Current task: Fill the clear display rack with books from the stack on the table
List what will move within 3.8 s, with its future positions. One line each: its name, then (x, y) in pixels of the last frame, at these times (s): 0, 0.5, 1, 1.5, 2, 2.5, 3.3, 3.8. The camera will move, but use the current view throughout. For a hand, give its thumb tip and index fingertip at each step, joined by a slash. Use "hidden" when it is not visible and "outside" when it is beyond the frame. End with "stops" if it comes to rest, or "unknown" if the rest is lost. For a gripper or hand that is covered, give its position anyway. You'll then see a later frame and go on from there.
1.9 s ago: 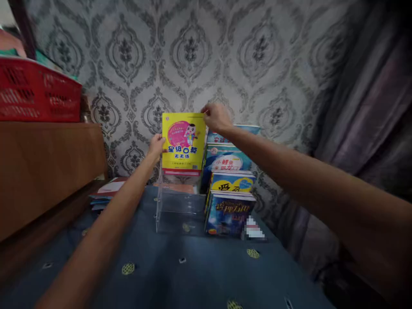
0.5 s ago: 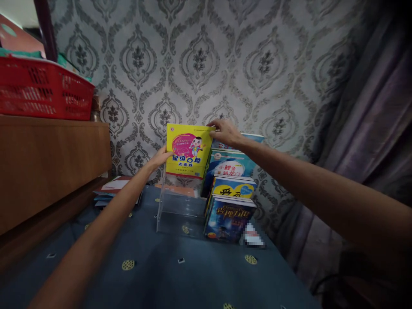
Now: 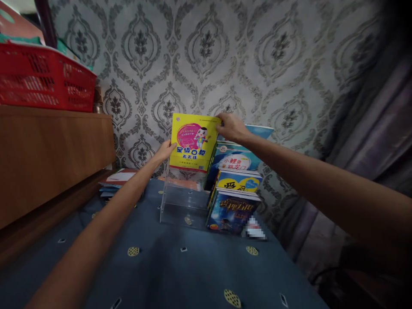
reddish-brown picture book: (120, 177) (120, 177) (120, 177) (124, 179) (122, 224) (167, 288) (173, 292) (172, 287)
left hand: (177, 144)/(178, 144) (177, 147)/(178, 147) (151, 178)/(147, 170) (120, 192)/(125, 191) (129, 243)/(135, 243) outside (153, 252)/(160, 233) (154, 254)/(162, 242)
right hand: (217, 126)/(213, 122) (218, 130)/(214, 120) (221, 168)/(212, 152) (212, 255)/(203, 248) (189, 269)/(180, 267) (191, 264)/(183, 260) (162, 263)/(154, 250) (190, 255)/(186, 240)

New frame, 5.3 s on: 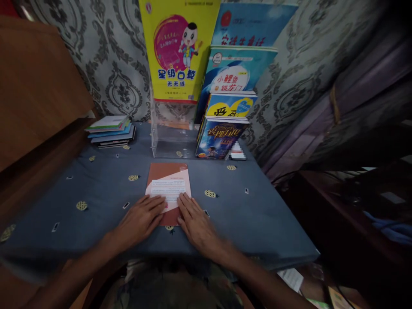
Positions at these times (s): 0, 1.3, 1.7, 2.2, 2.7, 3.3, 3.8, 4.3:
reddish-brown picture book: (168, 192) (168, 198) (166, 195) (172, 242) (170, 199) (170, 188) stops
left hand: (160, 214)/(168, 205) (159, 182)/(162, 170) (160, 182)/(161, 170) (166, 217)/(171, 197) (125, 179)/(147, 178) (160, 184)/(161, 170) (161, 180)/(160, 168) (173, 196)/(167, 179)
right hand: (180, 218)/(174, 198) (170, 171)/(171, 162) (173, 203)/(173, 185) (198, 278)/(182, 262) (199, 178)/(193, 182) (151, 180)/(152, 168) (177, 181)/(177, 170) (175, 213)/(173, 195)

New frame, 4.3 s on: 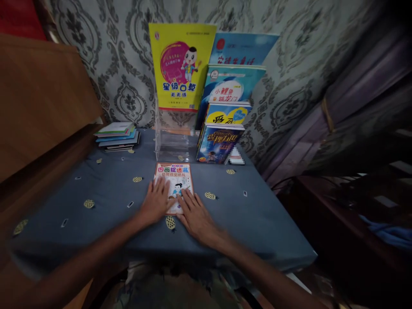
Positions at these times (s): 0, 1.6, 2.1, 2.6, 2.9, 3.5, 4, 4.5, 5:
reddish-brown picture book: (174, 187) (178, 93) (177, 83) (175, 87) (179, 98) (181, 99) stops
left hand: (175, 196)/(170, 180) (153, 94)/(159, 84) (160, 89)/(162, 79) (159, 94)/(160, 89) (158, 100)/(159, 99) (160, 100)/(162, 98) (147, 121)/(145, 114) (131, 139)/(125, 133) (119, 134)/(122, 133)
right hand: (176, 212)/(175, 195) (203, 97)/(200, 96) (199, 93)/(196, 92) (198, 86)/(195, 68) (202, 91)/(196, 68) (194, 109)/(188, 95) (195, 114)/(189, 101) (192, 124)/(185, 113) (191, 147)/(182, 144)

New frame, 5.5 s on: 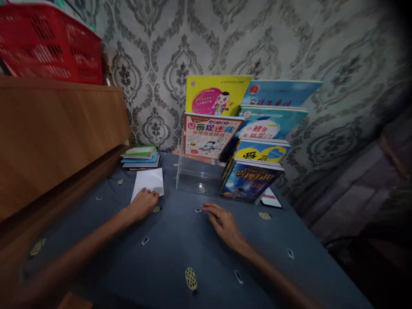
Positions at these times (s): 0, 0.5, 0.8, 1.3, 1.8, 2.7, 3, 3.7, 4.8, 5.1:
thin white booklet: (149, 185) (188, 228) (189, 231) (190, 232) (189, 270) (205, 226) (205, 223) (200, 241) (198, 253) (200, 250)
left hand: (153, 198)/(156, 197) (195, 276)/(205, 264) (194, 276)/(203, 264) (184, 222)/(186, 221) (171, 233)/(178, 223) (179, 220)/(183, 217) (181, 221)/(185, 216) (181, 231)/(185, 221) (186, 213)/(182, 206) (196, 228)/(191, 228)
right hand: (210, 214)/(199, 211) (168, 235)/(158, 228) (182, 209)/(179, 198) (199, 260)/(194, 234) outside/(198, 299) (228, 235)/(222, 239) (226, 234)/(219, 239) (190, 228)/(179, 214) (201, 276)/(194, 244) (204, 274)/(199, 242)

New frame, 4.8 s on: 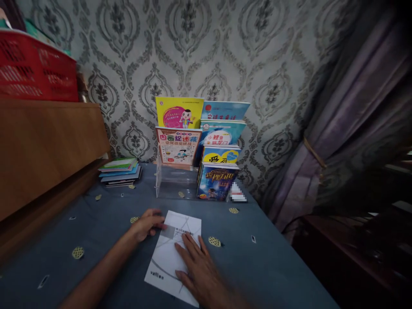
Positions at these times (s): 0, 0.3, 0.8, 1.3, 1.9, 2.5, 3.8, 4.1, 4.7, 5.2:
thin white booklet: (176, 253) (176, 250) (177, 154) (177, 147) (178, 150) stops
green picture book: (119, 164) (119, 164) (119, 164) (119, 164) (119, 164) (119, 163) (158, 241) (162, 242) stops
left hand: (165, 217)/(161, 212) (172, 229)/(170, 232) (161, 153)/(164, 153) (162, 144)/(166, 144) (158, 153)/(157, 152) (127, 173)/(125, 168) (175, 287)/(179, 270) (179, 292)/(185, 269) (154, 218)/(156, 209) (133, 298)/(151, 277)
right hand: (179, 275)/(173, 246) (182, 272)/(177, 243) (195, 164)/(192, 167) (192, 151)/(189, 142) (187, 161)/(185, 146) (188, 199)/(183, 188) (146, 240)/(136, 233) (139, 232)/(138, 218) (176, 232)/(177, 216) (175, 232)/(176, 216)

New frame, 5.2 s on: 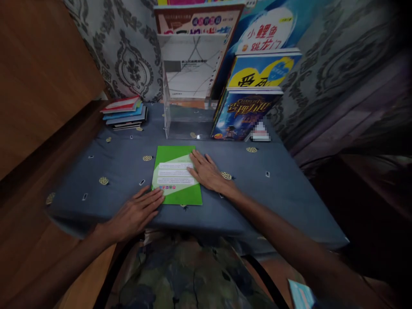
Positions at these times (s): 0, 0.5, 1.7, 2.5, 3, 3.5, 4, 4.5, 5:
green picture book: (176, 174) (176, 174) (186, 204) (194, 34) (192, 59) (194, 62) stops
left hand: (155, 210)/(168, 199) (203, 216)/(210, 203) (151, 212)/(167, 198) (155, 55)/(159, 58) (164, 67)/(167, 64) (165, 72)/(166, 70) (142, 110)/(144, 104) (125, 115)/(129, 108) (127, 123)/(131, 122)
right hand: (188, 168)/(189, 154) (188, 166)/(189, 153) (214, 215)/(200, 205) (240, 21)/(231, 33) (222, 48)/(218, 45) (223, 54)/(232, 7) (213, 117)/(209, 96) (206, 157)/(201, 149) (205, 154)/(198, 151)

